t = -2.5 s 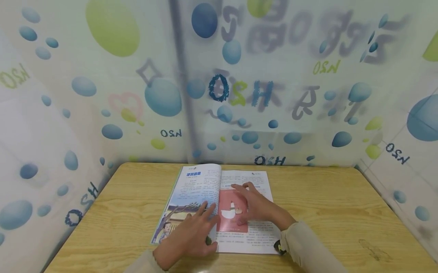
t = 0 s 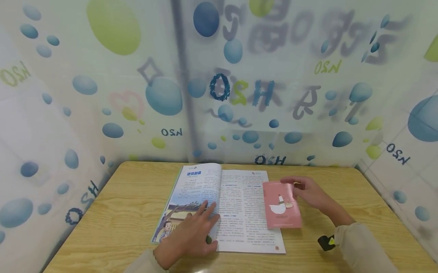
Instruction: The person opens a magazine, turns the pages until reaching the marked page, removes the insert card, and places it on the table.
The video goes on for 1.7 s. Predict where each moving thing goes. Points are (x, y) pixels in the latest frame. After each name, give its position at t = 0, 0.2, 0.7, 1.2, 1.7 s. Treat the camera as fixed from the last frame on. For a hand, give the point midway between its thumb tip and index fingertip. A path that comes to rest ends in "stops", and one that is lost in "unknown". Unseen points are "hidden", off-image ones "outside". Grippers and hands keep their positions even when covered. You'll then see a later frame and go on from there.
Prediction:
pink card with a white goose: (282, 205) (289, 206) (304, 211) (306, 216) hidden
right hand: (283, 185) (289, 186) (303, 190) (303, 198) unknown

